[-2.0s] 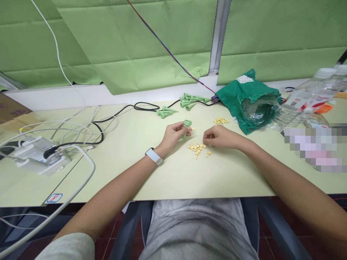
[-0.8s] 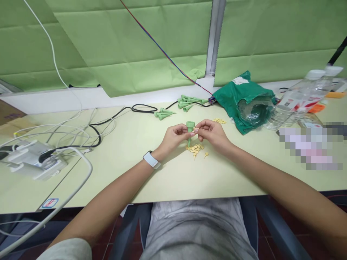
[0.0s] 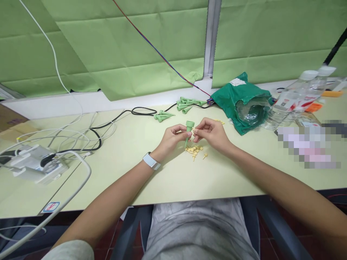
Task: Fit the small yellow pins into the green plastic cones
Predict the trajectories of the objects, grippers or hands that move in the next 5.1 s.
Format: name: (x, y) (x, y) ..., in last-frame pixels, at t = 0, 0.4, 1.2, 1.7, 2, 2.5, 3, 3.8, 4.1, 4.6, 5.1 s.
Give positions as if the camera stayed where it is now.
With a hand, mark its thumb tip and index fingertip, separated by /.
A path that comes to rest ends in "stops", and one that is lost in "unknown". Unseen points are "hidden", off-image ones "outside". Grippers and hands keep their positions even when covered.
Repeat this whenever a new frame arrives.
green plastic cone: (189, 131) (190, 133) (178, 125) (180, 127) (181, 127) (179, 126) (191, 99) hidden hidden hidden hidden
green plastic cone: (164, 113) (164, 113) (164, 113) (164, 113) (164, 113) (164, 113) (164, 113) (164, 113) (164, 115) (170, 115) (181, 134)
small yellow pin: (193, 133) (194, 134) (215, 118) hidden hidden hidden hidden hidden hidden hidden hidden
left hand: (193, 134)/(189, 135) (192, 135)/(188, 137) (180, 125)/(181, 126) (182, 126)/(182, 128) (183, 127)/(184, 127) (184, 129)/(182, 124) (182, 131)/(181, 127) (183, 131)/(182, 128) (182, 131)/(181, 129) (179, 124)/(178, 124) (190, 136)/(189, 139)
right hand: (193, 132)/(199, 133) (194, 135)/(199, 136) (212, 118)/(215, 117) (222, 118)/(222, 120) (221, 116)/(220, 118) (188, 128)/(186, 127) (197, 99)/(196, 100) (178, 108)/(175, 108) (171, 115)/(168, 115) (177, 120)/(177, 118) (192, 133)/(193, 140)

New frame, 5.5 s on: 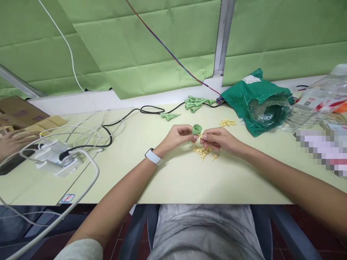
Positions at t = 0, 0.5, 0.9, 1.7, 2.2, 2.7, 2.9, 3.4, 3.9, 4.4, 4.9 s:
green plastic cone: (196, 131) (198, 134) (198, 131) (194, 131) (197, 133) (194, 130) (193, 130) (193, 130) (194, 130) (195, 130) (188, 128)
small yellow pin: hidden hidden hidden hidden hidden (200, 135) (199, 134) (199, 134) (200, 134) (199, 135) (200, 143)
left hand: (199, 138)/(198, 140) (201, 138)/(200, 139) (202, 137)/(200, 137) (199, 136)/(200, 135) (201, 139)/(202, 137) (199, 135)/(197, 137) (198, 134)/(197, 137) (198, 134)/(197, 136) (199, 134)/(196, 139) (199, 135)/(198, 138) (194, 129)/(194, 131)
right hand: (201, 137)/(201, 145) (200, 141)/(202, 149) (200, 139)/(205, 145) (201, 135)/(207, 145) (199, 140)/(207, 142) (198, 138)/(202, 136) (198, 138)/(200, 137) (200, 133)/(200, 137) (201, 135)/(203, 133) (200, 135)/(202, 136) (203, 145)/(201, 145)

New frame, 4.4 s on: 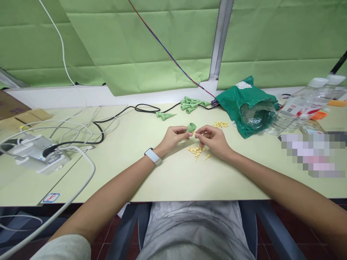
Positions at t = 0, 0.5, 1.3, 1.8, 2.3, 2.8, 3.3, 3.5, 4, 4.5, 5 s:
green plastic cone: (191, 129) (185, 127) (191, 130) (195, 129) (194, 130) (195, 129) (196, 129) (195, 130) (195, 129) (182, 119) (182, 120)
small yellow pin: (195, 134) (195, 143) hidden hidden hidden hidden hidden hidden hidden hidden hidden
small yellow pin: hidden (190, 128) (194, 131) (197, 133) (197, 133) (199, 133) (200, 132) (200, 129) (200, 128) (207, 132) (224, 119)
left hand: (194, 134)/(193, 137) (189, 128)/(189, 130) (196, 135)/(196, 134) (197, 136)/(198, 132) (196, 136)/(196, 137) (198, 136)/(197, 134) (197, 135)/(197, 134) (198, 135)/(198, 137) (196, 133)/(197, 132) (183, 122)/(183, 121) (183, 123)/(184, 122)
right hand: (195, 135)/(197, 136) (198, 144)/(196, 145) (196, 132)/(195, 135) (199, 131)/(200, 131) (198, 132)/(200, 131) (198, 132)/(202, 133) (199, 130)/(203, 132) (199, 132)/(203, 133) (200, 131)/(203, 133) (205, 133)/(200, 130) (226, 120)/(224, 119)

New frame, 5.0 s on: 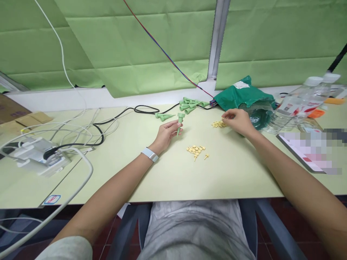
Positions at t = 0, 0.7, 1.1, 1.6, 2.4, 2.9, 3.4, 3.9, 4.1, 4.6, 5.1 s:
green plastic cone: (181, 121) (183, 123) (184, 125) (185, 129) (198, 99) (191, 102) hidden hidden hidden hidden hidden
green plastic cone: (165, 117) (165, 117) (165, 117) (165, 117) (165, 117) (165, 117) (163, 118) (166, 115) (170, 122) (185, 131) (188, 127)
left hand: (182, 124)/(182, 123) (183, 126)/(184, 123) (185, 127)/(186, 127) (189, 132)/(188, 130) (188, 133)/(187, 125) (187, 133)/(187, 126) (175, 127)/(172, 121) (167, 115)/(172, 118) (180, 121)/(181, 124) (191, 134)/(187, 142) (192, 132)/(191, 133)
right hand: (224, 120)/(222, 119) (226, 127)/(224, 126) (227, 127)/(223, 123) (197, 136)/(197, 134) (205, 100)/(204, 98) (196, 101)/(195, 100) (168, 115)/(166, 117) (175, 116)/(174, 113) (181, 128)/(181, 126) (192, 130)/(194, 136) (191, 135)/(192, 141)

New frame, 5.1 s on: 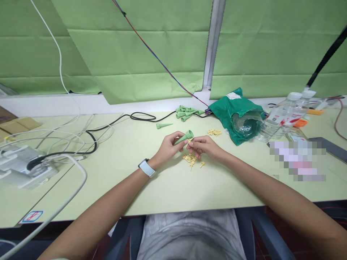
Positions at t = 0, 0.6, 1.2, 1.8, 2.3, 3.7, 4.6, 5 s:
right hand: (189, 144)/(189, 150) (190, 145)/(190, 151) (191, 147)/(195, 156) (190, 145)/(193, 149) (189, 147)/(195, 148) (192, 138)/(191, 143) (190, 141)/(194, 142) (190, 146)/(194, 144)

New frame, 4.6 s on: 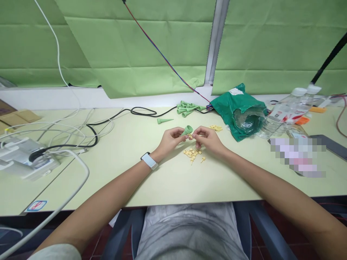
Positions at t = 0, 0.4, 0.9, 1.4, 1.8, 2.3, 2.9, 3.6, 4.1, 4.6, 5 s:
green plastic cone: (187, 131) (184, 129) (184, 129) (187, 131) (189, 132) (190, 132) (190, 132) (189, 131) (188, 131) (179, 126) (178, 125)
small yellow pin: (190, 137) (192, 140) (194, 150) hidden hidden hidden hidden hidden hidden hidden hidden
small yellow pin: hidden hidden (187, 133) (190, 134) (192, 135) (194, 136) (194, 133) (192, 134) (195, 133) (203, 131) hidden
left hand: (190, 137)/(189, 135) (189, 135)/(187, 134) (187, 134)/(186, 133) (191, 136)/(188, 134) (192, 138)/(190, 135) (191, 138)/(192, 135) (193, 138)/(192, 137) (190, 135)/(191, 136) (190, 135)/(190, 137) (183, 130)/(182, 129) (180, 128)/(180, 128)
right hand: (190, 136)/(195, 137) (191, 141)/(195, 139) (196, 149)/(194, 150) (192, 137)/(191, 137) (190, 139)/(192, 136) (193, 132)/(195, 133) (193, 136)/(198, 132) (193, 133)/(197, 133) (196, 134)/(199, 134) (202, 132)/(203, 131) (218, 131)/(216, 130)

